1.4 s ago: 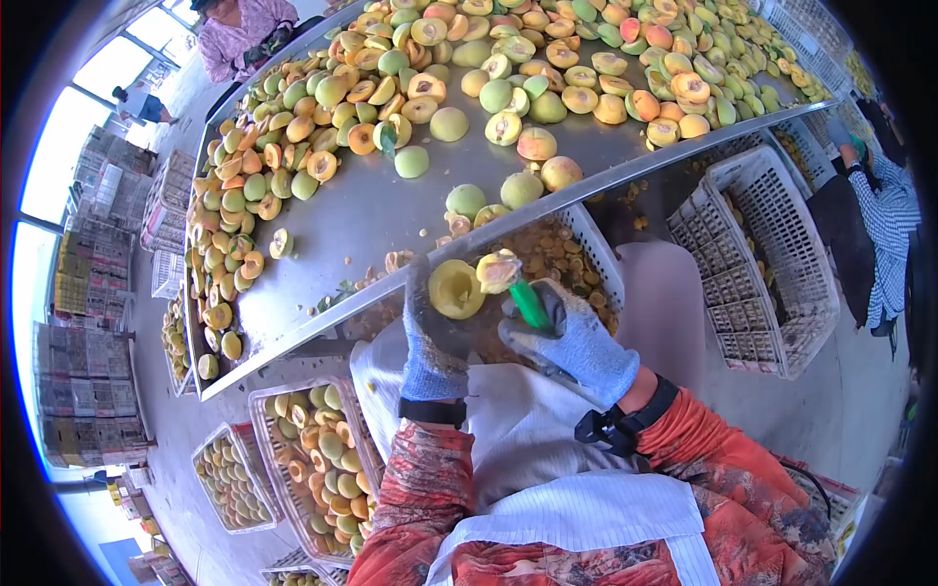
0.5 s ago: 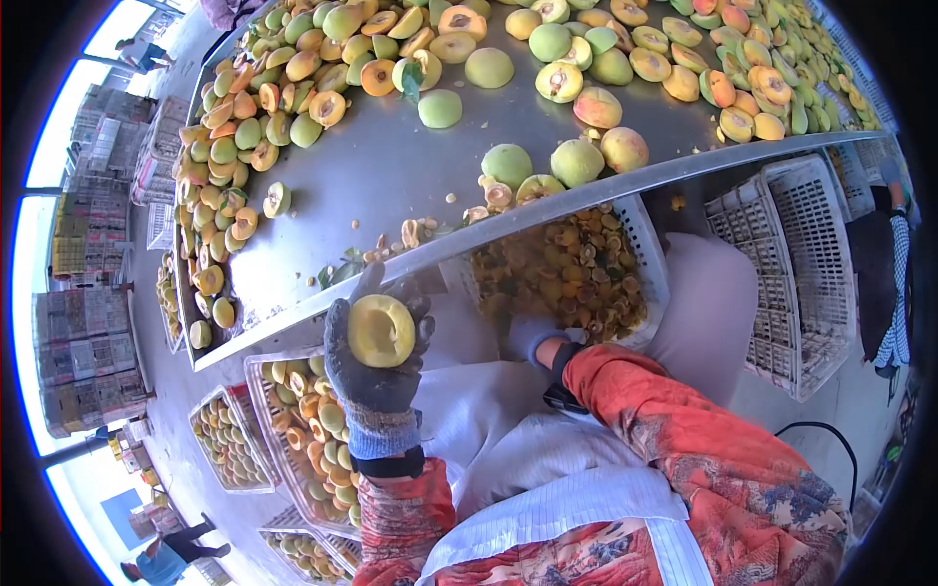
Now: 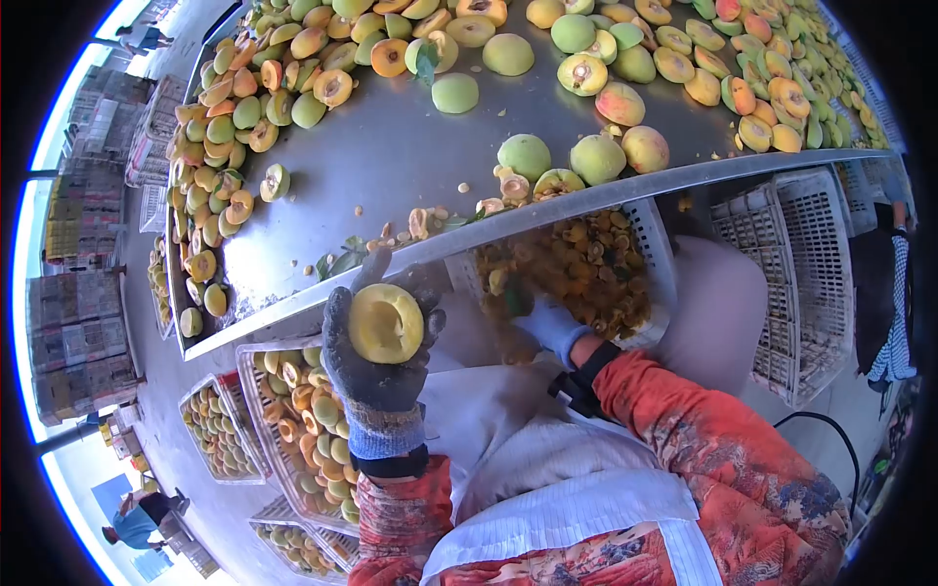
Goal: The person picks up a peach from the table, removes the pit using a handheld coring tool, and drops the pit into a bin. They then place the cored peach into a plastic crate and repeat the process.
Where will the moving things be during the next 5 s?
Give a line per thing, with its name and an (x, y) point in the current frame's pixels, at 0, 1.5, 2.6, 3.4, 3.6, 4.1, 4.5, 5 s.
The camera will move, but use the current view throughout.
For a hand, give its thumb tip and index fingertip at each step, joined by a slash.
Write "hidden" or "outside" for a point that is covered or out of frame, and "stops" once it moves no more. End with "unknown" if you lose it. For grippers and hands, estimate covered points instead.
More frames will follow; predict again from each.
green-handled coring tool: hidden (565, 395) (579, 406) (574, 339) (595, 324) (608, 328) (633, 297) (523, 351)
yellow-green peach half: (385, 324) (497, 377) (383, 397) hidden hidden hidden hidden hidden
green peach half: (523, 157) (523, 157) (523, 157) (523, 157) (523, 157) (535, 156) (424, 176) (489, 312)
left hand: (337, 294)/(375, 256) (439, 349)/(494, 309) (345, 378)/(351, 350) (292, 346)/(283, 344) (272, 367)/(265, 360) (524, 169)/(540, 127) (444, 158)/(454, 129) (447, 297)/(494, 263)
right hand: (508, 314)/(516, 293) (562, 433)/(565, 393) (559, 438)/(561, 397) (558, 369)/(568, 339) (580, 369)/(573, 332) (599, 352)/(616, 306) (628, 336)/(632, 289) (530, 395)/(550, 342)

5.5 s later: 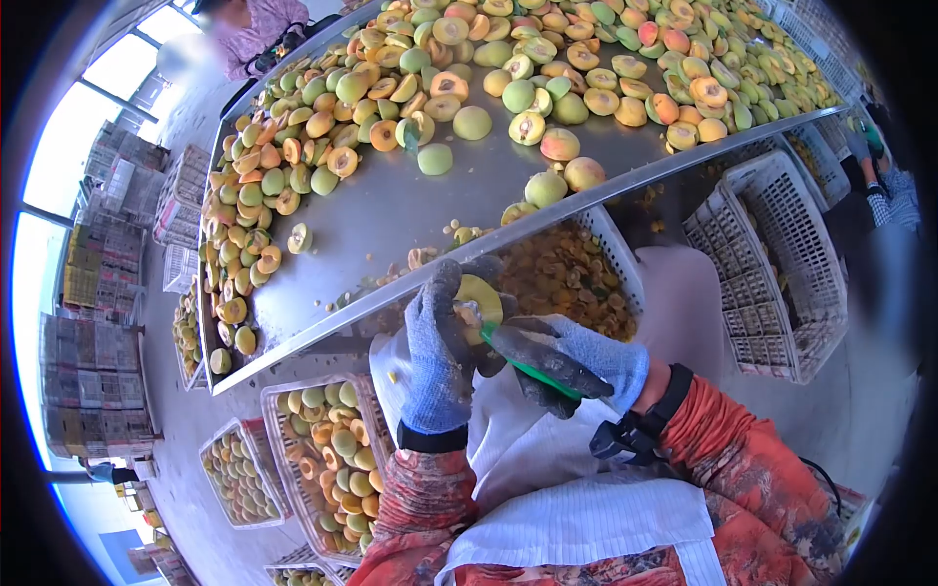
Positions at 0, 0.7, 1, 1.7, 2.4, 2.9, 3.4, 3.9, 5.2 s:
green-handled coring tool: (513, 356) (508, 360) (570, 312) (580, 256) (497, 344) (520, 390) (502, 362) (507, 363) (571, 313)
green peach half: (476, 308) (454, 299) hidden hidden hidden hidden hidden hidden hidden
pale green peach half: (434, 158) (434, 158) (434, 158) (428, 171) (461, 335) (468, 348) (474, 343) (480, 333) hidden
left hand: (441, 266)/(486, 268) (405, 271)/(431, 260) (314, 417)/(306, 409) (430, 178)/(429, 155) (453, 321)/(458, 295) (450, 328)/(452, 298) (459, 322)/(468, 297) (459, 292)/(465, 279) (443, 229)/(437, 202)
right hand: (514, 326)/(500, 353) (510, 326)/(488, 367) (561, 287)/(550, 324) (580, 273)/(567, 277) (499, 381)/(512, 333) (496, 385)/(500, 405) (516, 390)/(520, 348) (516, 401)/(514, 363) (567, 340)/(580, 323)

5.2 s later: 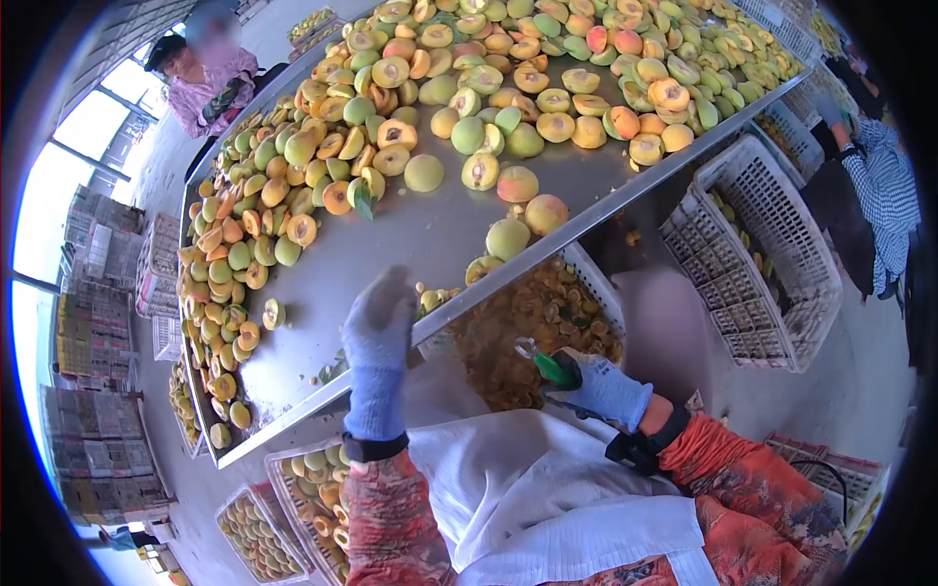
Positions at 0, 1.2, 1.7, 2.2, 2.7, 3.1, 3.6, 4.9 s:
green-handled coring tool: (548, 366) (469, 407) (463, 457) (478, 461) (484, 415) (482, 434) (486, 447) (539, 378)
green-skinned yellow peach half: (507, 239) (428, 422) (429, 450) (451, 455) (443, 422) (456, 422) (464, 417) (426, 330)
left hand: (403, 307)/(394, 279) (421, 413)/(410, 381) (393, 428)/(401, 404) (417, 430)/(430, 409) (450, 410)/(431, 382) (423, 402)/(433, 383) (429, 390)/(424, 368) (380, 305)/(417, 280)
right hand: (547, 396)/(559, 374) (509, 421)/(487, 383) (480, 485)/(474, 428) (497, 486)/(490, 452) (496, 451)/(495, 414) (503, 464)/(501, 421) (487, 488)/(483, 457) (547, 418)/(531, 383)

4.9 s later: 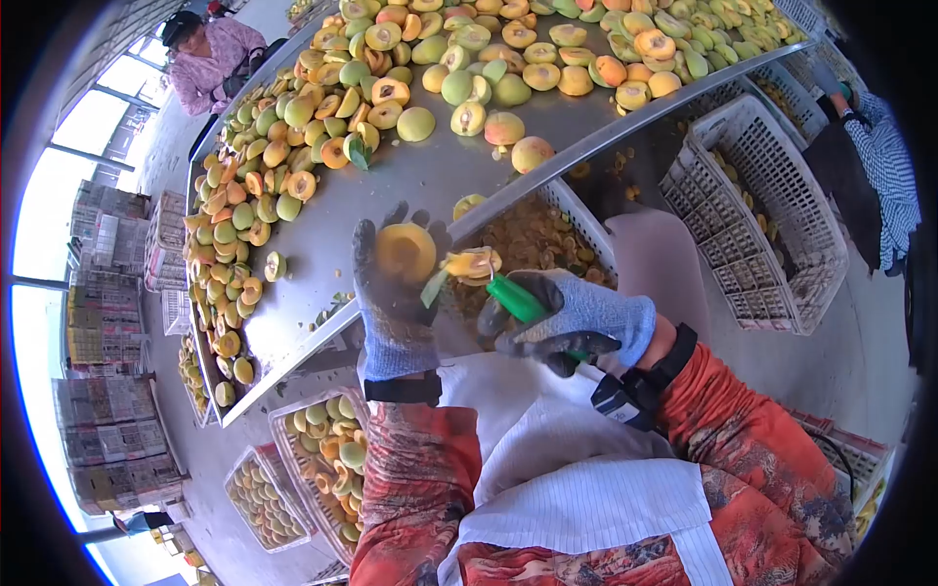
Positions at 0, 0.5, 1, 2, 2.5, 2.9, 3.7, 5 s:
green-handled coring tool: (514, 297) (482, 289) (450, 351) (394, 363) (496, 303) (567, 257) (441, 327) (458, 373)
green-skinned yellow peach half: (405, 252) (450, 305) (413, 349) (302, 413) hidden hidden hidden hidden
red-blushed peach half: (504, 129) (504, 129) (504, 129) (504, 129) (504, 129) (499, 123) (415, 303) (434, 337)
yellow peach half: (467, 119) (467, 119) (467, 119) (467, 119) (467, 119) (465, 116) (384, 204) (384, 204)
left hand: (362, 231)/(400, 209) (429, 305)/(442, 273) (392, 336)/(398, 306) (278, 406)/(278, 394) (304, 416)/(291, 404) (510, 137)/(524, 111) (363, 295)/(389, 269) (399, 309)/(415, 291)
right hand: (522, 337)/(508, 305) (481, 321)/(475, 276) (470, 368)/(466, 337) (391, 387)/(394, 356) (494, 331)/(497, 284) (567, 285)/(569, 248) (460, 359)/(457, 300) (466, 414)/(471, 375)

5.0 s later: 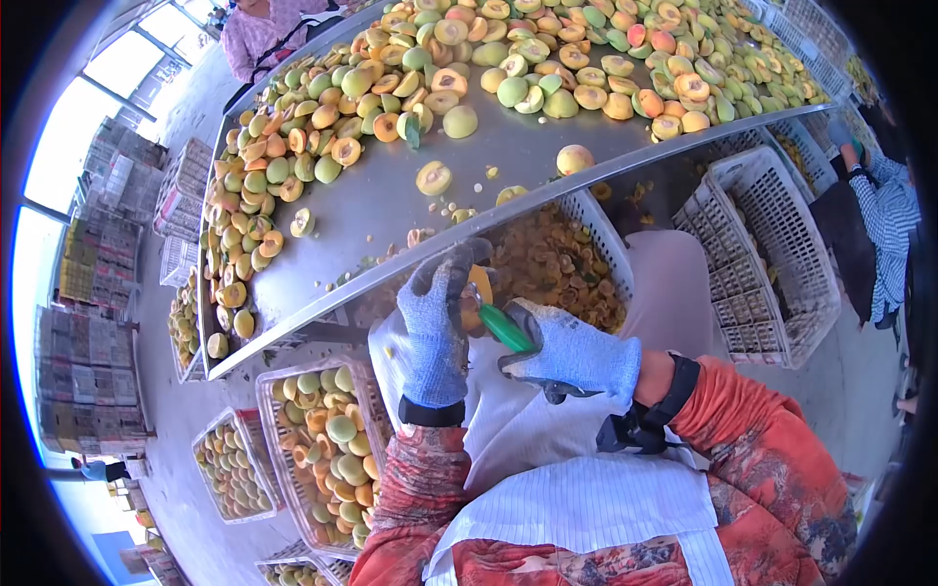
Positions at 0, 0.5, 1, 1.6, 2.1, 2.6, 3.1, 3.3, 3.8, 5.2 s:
green-handled coring tool: (501, 327) (520, 312) (485, 330) (543, 282) (522, 293) (563, 283) (492, 283) (497, 302) (493, 317) (469, 325)
red-blushed peach half: (475, 297) (495, 279) (491, 275) (329, 343) hidden hidden hidden hidden hidden hidden
yellow peach half: (432, 179) (432, 179) (432, 179) (432, 179) (432, 179) (451, 175) (458, 270) (464, 297) (455, 311) (448, 288)
left hand: (461, 254)/(473, 245) (487, 239)/(502, 234) (473, 254)/(479, 244) (295, 340)/(309, 321) (273, 372)/(268, 363) (460, 185)/(441, 162) (437, 263)/(445, 239) (442, 281)/(456, 258) (437, 284)/(452, 262) (419, 248)/(444, 242)
right hand: (506, 365)/(511, 333) (521, 352)/(515, 329) (481, 364)/(480, 339) (543, 304)/(547, 281) (520, 317)/(527, 283) (558, 305)/(572, 282) (507, 308)/(507, 269) (524, 323)/(515, 283) (520, 335)/(508, 298) (466, 365)/(473, 350)

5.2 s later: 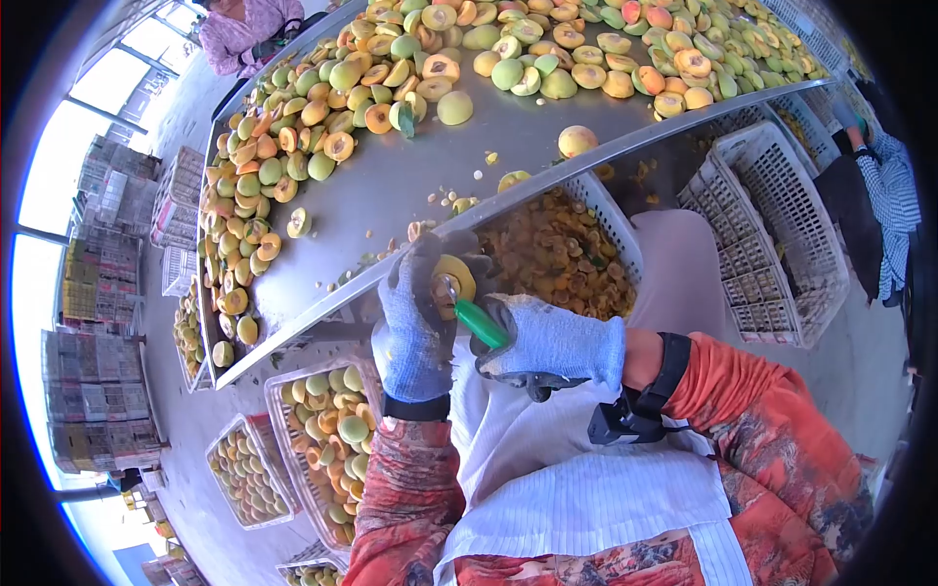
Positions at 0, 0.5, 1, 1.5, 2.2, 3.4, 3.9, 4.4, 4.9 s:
green-handled coring tool: (478, 322) (535, 284) (563, 257) (476, 301) (378, 378) (638, 251) (570, 262) (496, 287) (488, 287)
yellow peach half: (453, 284) (500, 246) (430, 254) (444, 321) (343, 369) hidden hidden hidden hidden
orange-yellow peach half: (577, 142) (577, 142) (577, 142) (577, 142) (577, 142) (549, 140) (407, 208) (464, 278) (460, 275)
left hand: (419, 244)/(446, 236) (478, 199)/(510, 202) (400, 237)/(426, 218) (443, 306)/(442, 279) (318, 363)/(323, 352) (549, 151)/(559, 128) (373, 193)/(408, 174) (428, 248)/(457, 248) (435, 262)/(435, 247)
right hand: (478, 365)/(484, 349) (548, 318)/(510, 303) (556, 296)/(566, 274) (479, 331)/(478, 293) (385, 393)/(371, 372) (630, 275)/(635, 241) (569, 289)/(571, 247) (498, 316)/(512, 276) (493, 321)/(494, 310)

